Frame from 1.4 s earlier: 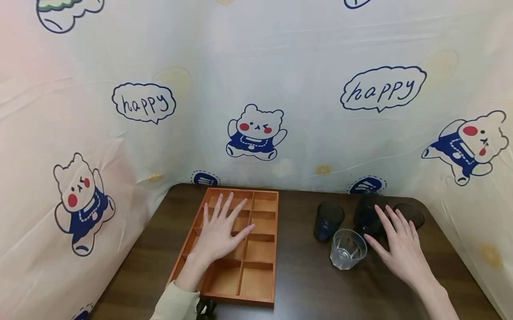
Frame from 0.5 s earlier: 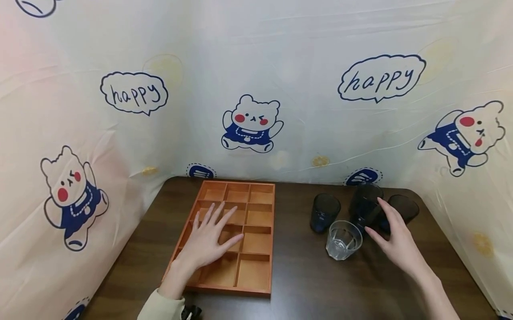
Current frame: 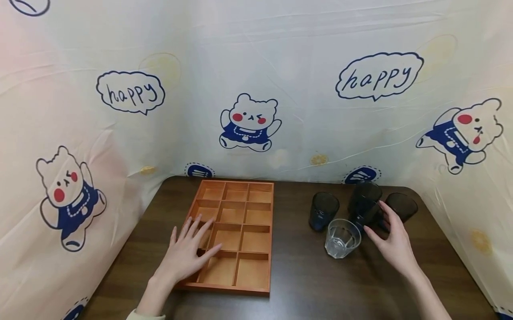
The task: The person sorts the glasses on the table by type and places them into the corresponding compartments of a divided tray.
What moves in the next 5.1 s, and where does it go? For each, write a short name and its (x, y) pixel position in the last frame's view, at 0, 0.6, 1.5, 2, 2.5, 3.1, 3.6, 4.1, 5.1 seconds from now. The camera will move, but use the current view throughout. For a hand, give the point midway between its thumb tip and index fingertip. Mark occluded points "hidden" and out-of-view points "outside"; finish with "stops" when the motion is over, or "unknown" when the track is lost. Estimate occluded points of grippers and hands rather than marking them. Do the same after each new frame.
dark smoky glass tumbler: (374, 220) (374, 220) (369, 219) (372, 221) (377, 218) (375, 210) (363, 196) (349, 186) (314, 184)
right hand: (367, 216) (367, 216) (360, 216) (365, 221) (369, 215) (367, 207) (356, 193) (343, 182) (308, 178)

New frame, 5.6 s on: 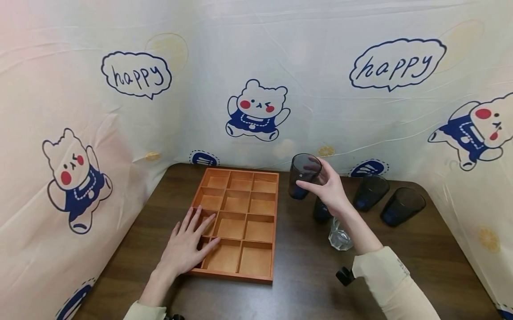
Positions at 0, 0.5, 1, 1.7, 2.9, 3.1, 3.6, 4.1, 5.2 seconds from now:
dark smoky glass tumbler: (304, 176) (293, 177) (286, 176) (276, 172) (267, 171) stops
right hand: (297, 169) (287, 170) (279, 170) (269, 167) (259, 168) (259, 169) (259, 173) (259, 175) (264, 171)

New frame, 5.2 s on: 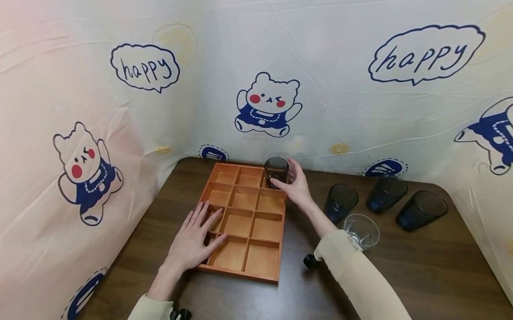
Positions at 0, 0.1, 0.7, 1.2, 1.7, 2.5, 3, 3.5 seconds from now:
right hand: (274, 168) (275, 168) (285, 173) (291, 186) (316, 199) (355, 218) (382, 232) (401, 238)

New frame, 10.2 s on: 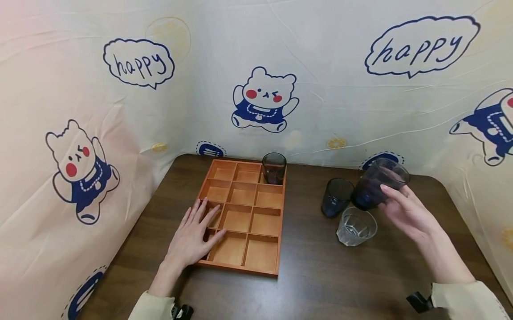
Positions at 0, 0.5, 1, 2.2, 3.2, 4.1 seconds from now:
dark smoky glass tumbler: (379, 185) (372, 188) (345, 194) (302, 186) (279, 186) (271, 188)
right hand: (375, 178) (365, 182) (339, 189) (292, 180) (269, 181) (261, 188)

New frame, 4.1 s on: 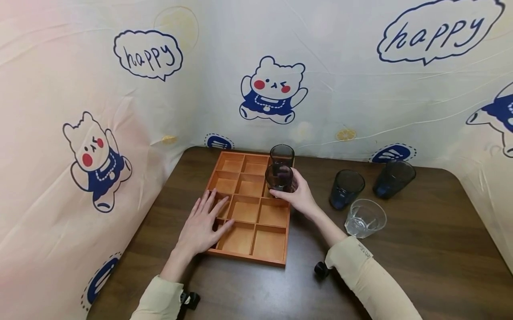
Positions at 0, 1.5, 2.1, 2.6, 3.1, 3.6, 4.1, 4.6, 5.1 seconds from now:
right hand: (269, 180) (289, 177) (380, 162) (411, 176) (392, 176) stops

